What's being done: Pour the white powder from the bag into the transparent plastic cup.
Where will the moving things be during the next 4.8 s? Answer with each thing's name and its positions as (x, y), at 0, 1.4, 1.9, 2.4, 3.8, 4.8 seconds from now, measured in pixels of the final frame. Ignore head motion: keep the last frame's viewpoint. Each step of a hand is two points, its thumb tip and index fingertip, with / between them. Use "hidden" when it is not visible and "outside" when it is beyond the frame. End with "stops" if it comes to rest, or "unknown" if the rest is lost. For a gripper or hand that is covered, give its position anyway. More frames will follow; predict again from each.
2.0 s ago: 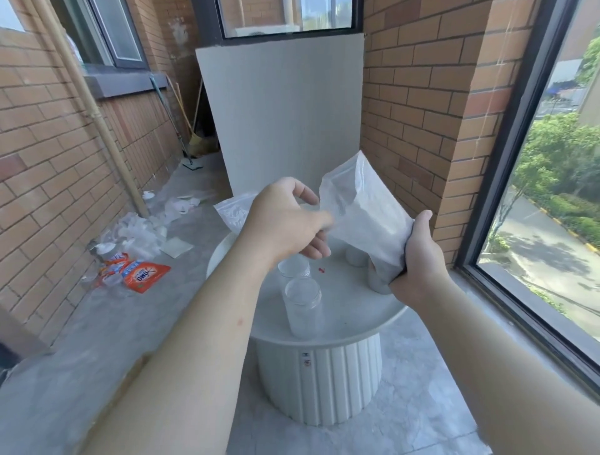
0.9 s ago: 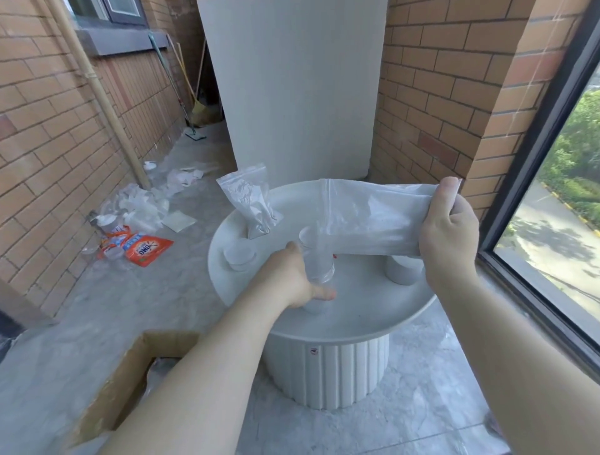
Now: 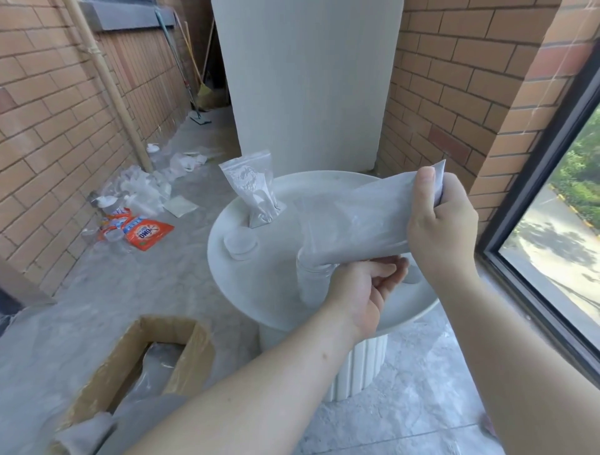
clear zip bag of white powder: (361, 220) (356, 222) (362, 220) (357, 219) (346, 214) (349, 213)
left hand: (397, 275)/(403, 255) (406, 265)/(412, 238) (406, 265)/(413, 240) (404, 263)/(411, 239) (399, 261)/(404, 241) (399, 262)/(406, 240)
right hand: (427, 169)/(431, 210) (428, 168)/(418, 208) (454, 182)/(417, 183) (426, 173)/(414, 186) (413, 151)/(401, 169) (420, 149)/(408, 169)

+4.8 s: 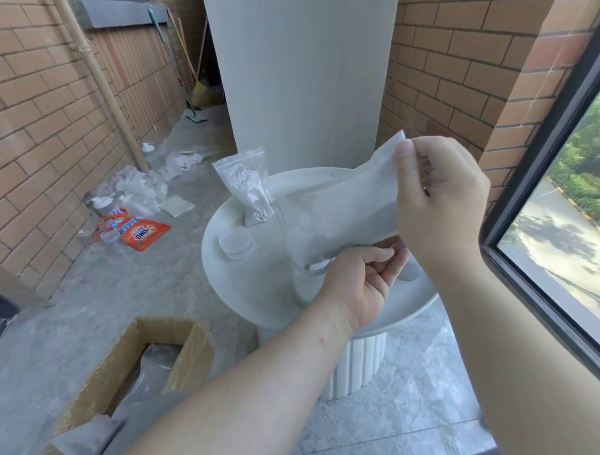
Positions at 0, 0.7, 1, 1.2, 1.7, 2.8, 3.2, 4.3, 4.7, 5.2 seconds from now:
left hand: (396, 259)/(402, 237) (396, 260)/(403, 238) (396, 260)/(400, 240) (395, 253)/(396, 234) (399, 247)/(401, 218) (398, 252)/(403, 226) (401, 253)/(405, 227) (402, 253)/(404, 233) stops
right hand: (415, 143)/(403, 164) (408, 146)/(396, 167) (402, 149)/(392, 168) (402, 151)/(393, 172) (409, 182)/(402, 196) (400, 159)/(393, 176) stops

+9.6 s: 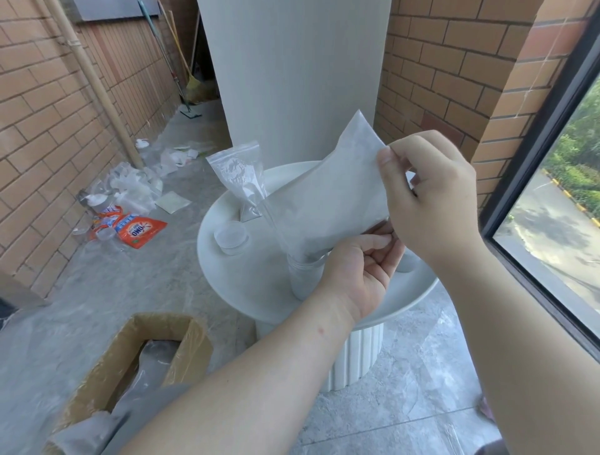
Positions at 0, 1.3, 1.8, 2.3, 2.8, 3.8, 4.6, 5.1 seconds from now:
left hand: (394, 247)/(394, 223) (396, 237)/(403, 222) (395, 235)/(402, 219) (395, 232)/(402, 213) (396, 232)/(400, 211) (395, 233)/(400, 215) (394, 236)/(396, 213) (393, 234)/(399, 217)
right hand: (395, 148)/(389, 167) (430, 179)/(398, 177) (427, 200)/(407, 196) (418, 196)/(405, 192) (413, 190)/(405, 199) (420, 193)/(412, 198) (404, 174)/(400, 179) (422, 193)/(406, 187)

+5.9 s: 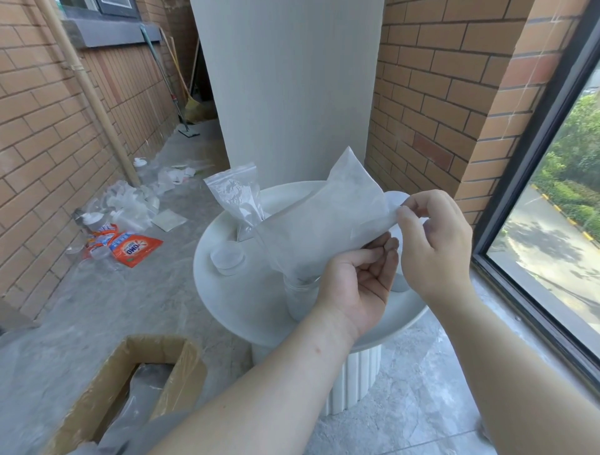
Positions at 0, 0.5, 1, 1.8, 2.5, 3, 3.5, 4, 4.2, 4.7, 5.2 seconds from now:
clear zip bag of white powder: (325, 221) (326, 222) (320, 220) (312, 216) (303, 219) (300, 215) (298, 212) (294, 216) (293, 220) (298, 213) (299, 208)
left hand: (388, 257)/(394, 239) (387, 260)/(391, 237) (385, 258)/(384, 248) (387, 268)/(385, 254) (380, 273)/(385, 255) (383, 276)/(389, 258) (385, 273)/(387, 259) (382, 275)/(382, 262) (380, 275)/(380, 263) (377, 278)/(373, 268) (378, 275)/(377, 265)
right hand: (407, 210)/(401, 215) (382, 197)/(376, 194) (379, 188)/(376, 198) (376, 175)/(368, 184) (354, 171)/(348, 180) (353, 163)/(348, 172) (351, 162)/(345, 169) (347, 162)/(341, 169) (344, 165)/(337, 173) (352, 160)/(344, 171) (357, 160)/(349, 169)

